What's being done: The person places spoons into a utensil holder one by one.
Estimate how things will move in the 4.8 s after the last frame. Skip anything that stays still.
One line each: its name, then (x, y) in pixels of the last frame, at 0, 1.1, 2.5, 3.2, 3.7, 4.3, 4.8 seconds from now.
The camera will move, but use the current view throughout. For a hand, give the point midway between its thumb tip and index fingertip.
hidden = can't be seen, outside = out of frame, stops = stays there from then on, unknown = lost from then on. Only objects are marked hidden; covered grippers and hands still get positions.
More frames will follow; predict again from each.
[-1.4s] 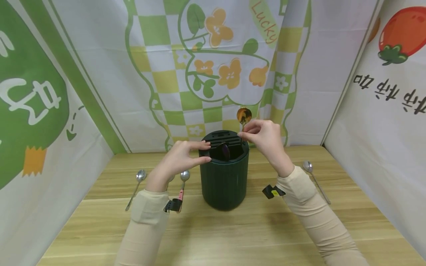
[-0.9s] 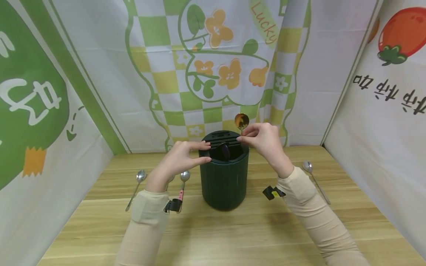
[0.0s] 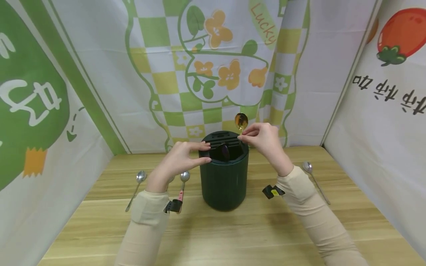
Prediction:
gold spoon: (240, 134) (235, 135) (224, 140) stops
right hand: (234, 136) (229, 136) (282, 155) (294, 164) (299, 169) (305, 177) (306, 179)

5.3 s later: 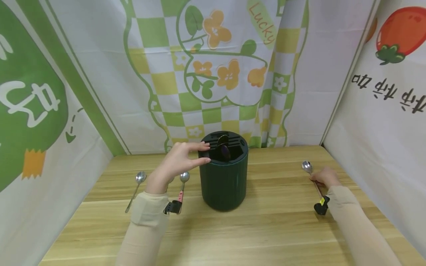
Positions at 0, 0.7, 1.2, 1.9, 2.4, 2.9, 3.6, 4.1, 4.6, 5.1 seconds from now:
silver spoon: (315, 182) (315, 182) (312, 180) (306, 173) (300, 168) (293, 162) (281, 153) (276, 148) (273, 144) (269, 139)
right hand: (305, 179) (304, 179) (302, 177) (297, 168) (291, 162) (285, 157) (273, 148) (267, 144) (265, 141) (262, 136)

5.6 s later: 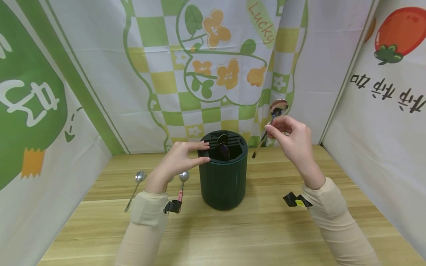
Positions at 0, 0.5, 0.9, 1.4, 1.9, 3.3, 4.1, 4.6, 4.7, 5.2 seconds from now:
silver spoon: (268, 130) (266, 123) (259, 121) (248, 127) (242, 130) (235, 137) (227, 150) stops
right hand: (260, 127) (258, 121) (252, 121) (242, 124) (237, 126) (230, 137) (236, 137) (235, 143) (233, 145) (232, 151)

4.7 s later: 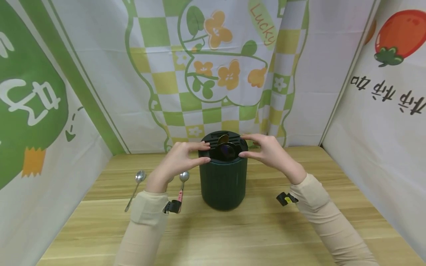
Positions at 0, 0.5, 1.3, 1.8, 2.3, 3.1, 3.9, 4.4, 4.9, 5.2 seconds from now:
left hand: (205, 154) (205, 153) (204, 152) (204, 152) (204, 152) (203, 152) (182, 157) (177, 170) (175, 180) (176, 183)
right hand: (234, 146) (233, 151) stops

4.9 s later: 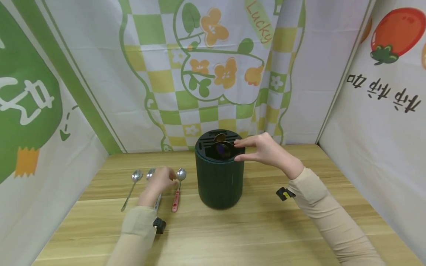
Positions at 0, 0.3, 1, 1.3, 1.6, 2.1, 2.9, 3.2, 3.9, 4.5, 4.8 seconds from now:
pink-handled spoon: (178, 189) (178, 189) (178, 190) (179, 189) (178, 190) (178, 189) (178, 191) (178, 189) (179, 187) (178, 184) (180, 180)

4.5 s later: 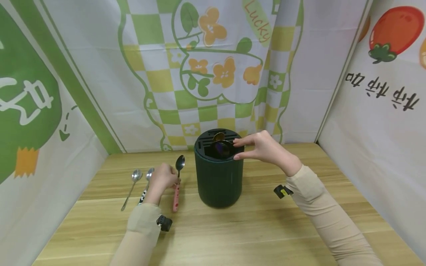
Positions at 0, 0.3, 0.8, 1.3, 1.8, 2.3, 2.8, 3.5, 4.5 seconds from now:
pink-handled spoon: (178, 183) (179, 179) (180, 172) (181, 161) (182, 151) (181, 143) (181, 135) (188, 128) (201, 132)
left hand: (172, 179) (174, 176) (176, 169) (176, 159) (177, 149) (177, 141) (176, 134) (183, 127) (196, 131)

